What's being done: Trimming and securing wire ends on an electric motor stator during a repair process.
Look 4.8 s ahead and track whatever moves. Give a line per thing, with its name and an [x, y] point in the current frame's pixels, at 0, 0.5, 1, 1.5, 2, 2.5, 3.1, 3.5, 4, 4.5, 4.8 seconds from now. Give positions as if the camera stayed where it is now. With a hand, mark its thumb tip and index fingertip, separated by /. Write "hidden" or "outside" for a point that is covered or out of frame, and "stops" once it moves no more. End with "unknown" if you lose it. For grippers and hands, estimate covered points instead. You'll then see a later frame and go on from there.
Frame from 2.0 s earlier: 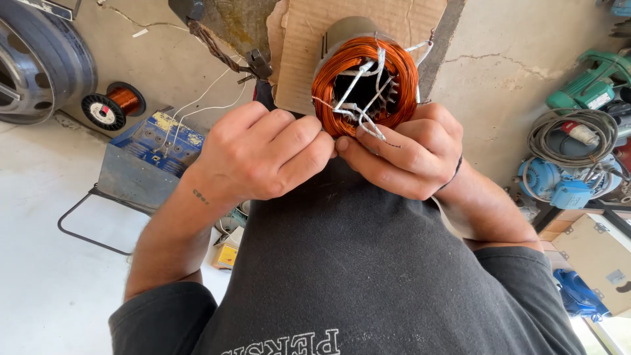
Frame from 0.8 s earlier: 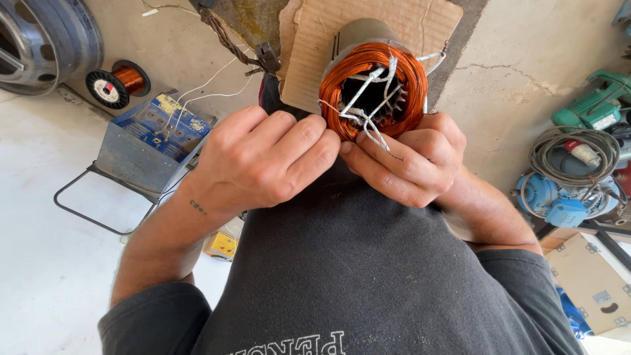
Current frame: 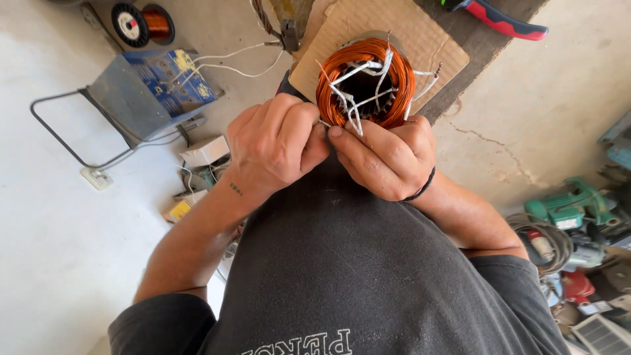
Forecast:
left hand: [323, 121]/[311, 126] [319, 121]/[317, 135] [316, 124]/[321, 138] [311, 123]/[318, 132] [308, 122]/[300, 127] [295, 117]/[309, 122] [299, 114]/[306, 125] [313, 120]/[313, 122] [320, 128]/[317, 126] [324, 117]/[321, 120] [305, 130]/[303, 107]
right hand: [348, 139]/[335, 133] [354, 149]/[338, 141] [358, 146]/[337, 140] [334, 136]/[326, 131] [325, 121]/[327, 126] [332, 121]/[332, 130] [335, 125]/[327, 131] [340, 126]/[328, 131] [335, 125]/[329, 130] [332, 122]/[330, 129] [327, 128]/[330, 130]

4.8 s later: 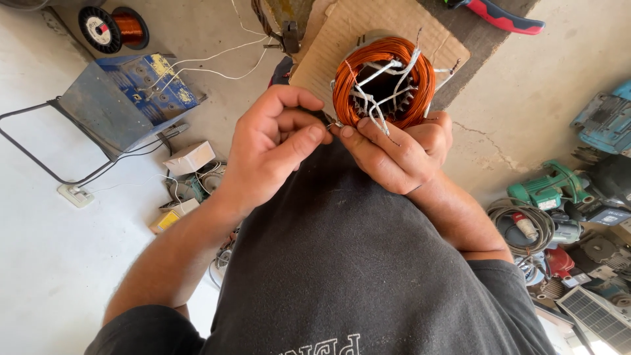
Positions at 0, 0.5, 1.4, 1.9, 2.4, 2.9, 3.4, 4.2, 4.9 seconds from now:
left hand: [322, 132]/[316, 108] [320, 125]/[325, 121] [322, 104]/[311, 108] [309, 115]/[313, 111] [314, 135]/[332, 126] [325, 120]/[339, 116] [327, 131]/[346, 121] [335, 122]/[334, 118] [309, 141]/[303, 115]
right hand: [340, 128]/[346, 130] [349, 128]/[341, 128] [354, 125]/[327, 130] [360, 128]/[328, 130] [357, 128]/[334, 133] [353, 130]/[339, 136] [369, 138]/[344, 141] [368, 138]/[343, 138] [356, 139]/[342, 143]

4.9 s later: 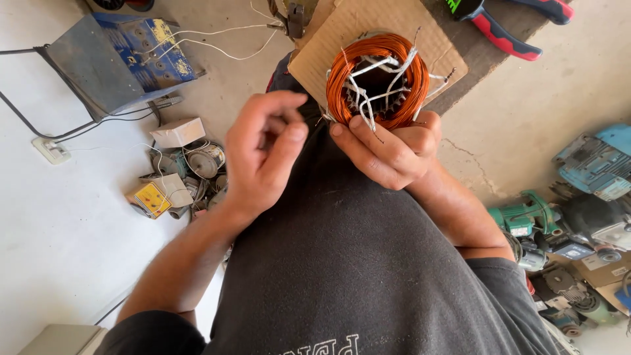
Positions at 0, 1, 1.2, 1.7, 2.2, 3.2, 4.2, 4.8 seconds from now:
motor stator with copper windings: [378, 81] [381, 76] [381, 73] [389, 73] [391, 80] [388, 78] [387, 73] [382, 78]
left hand: [302, 125]/[300, 97] [317, 105]/[317, 103] [318, 104]/[319, 97] [324, 74]/[333, 84] [329, 77]/[341, 91] [324, 101]/[344, 101] [335, 99]/[319, 103] [287, 100]/[307, 93]
right hand: [349, 129]/[335, 132] [339, 121]/[337, 115] [333, 119]/[338, 115] [337, 106]/[335, 116] [346, 99]/[344, 120] [345, 109]/[346, 118] [345, 109]/[341, 113] [339, 109]/[337, 119]

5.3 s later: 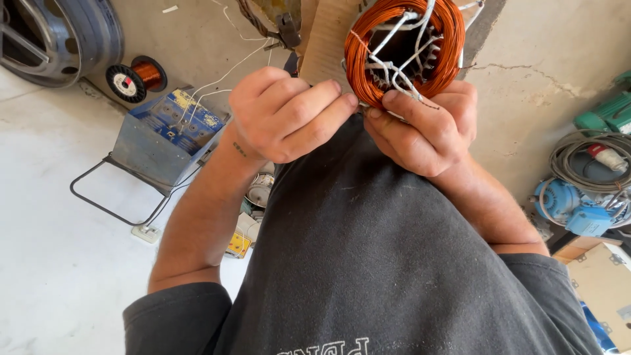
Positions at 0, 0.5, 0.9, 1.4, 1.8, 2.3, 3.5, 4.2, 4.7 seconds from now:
left hand: [340, 105]/[354, 96] [355, 103]/[345, 111] [353, 122]/[324, 81] [340, 103]/[350, 96] [352, 106]/[345, 113] [313, 90]/[327, 93] [340, 117]/[325, 75] [351, 94]/[348, 91] [346, 97]/[344, 93]

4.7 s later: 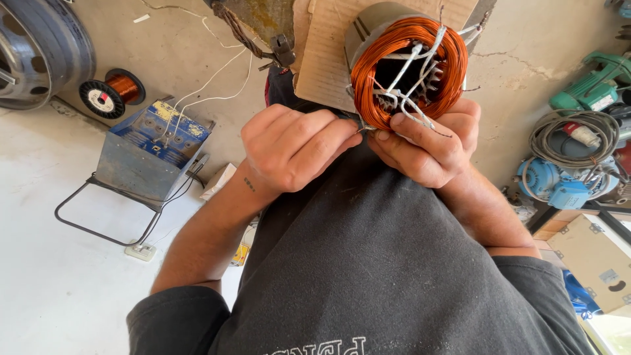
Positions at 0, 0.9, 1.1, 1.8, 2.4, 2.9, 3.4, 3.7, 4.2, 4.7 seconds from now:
left hand: [357, 126]/[354, 122] [348, 138]/[347, 130] [347, 133]/[346, 126] [330, 124]/[332, 122] [343, 129]/[339, 127] [302, 109]/[306, 125] [340, 134]/[337, 127] [341, 132]/[340, 132] [346, 145]/[329, 127] [341, 139]/[335, 130]

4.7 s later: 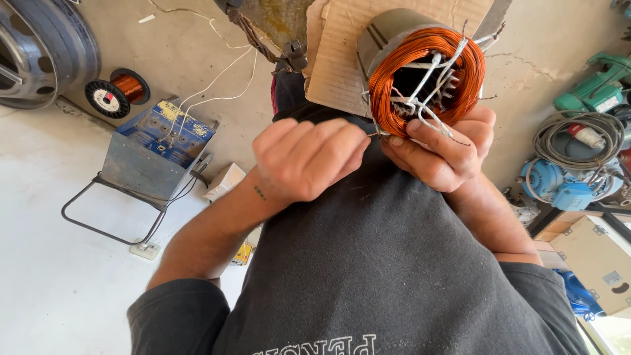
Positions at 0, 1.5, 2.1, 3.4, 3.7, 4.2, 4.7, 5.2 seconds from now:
motor stator with copper windings: [423, 76] [427, 80] [426, 83] [419, 115] [433, 97] [429, 99] [427, 103] [435, 107]
left hand: [365, 140]/[359, 131] [367, 137]/[375, 155] [369, 141]/[359, 139] [362, 144]/[363, 143] [371, 125]/[383, 144] [375, 137]/[389, 150] [373, 134]/[384, 150] [380, 146]/[394, 153]
right hand: [394, 134]/[394, 143] [392, 135]/[397, 139] [391, 135]/[398, 144] [385, 178]/[388, 180] [347, 169]/[335, 157] [361, 152]/[351, 157] [369, 170]/[350, 172] [360, 157]/[352, 157]

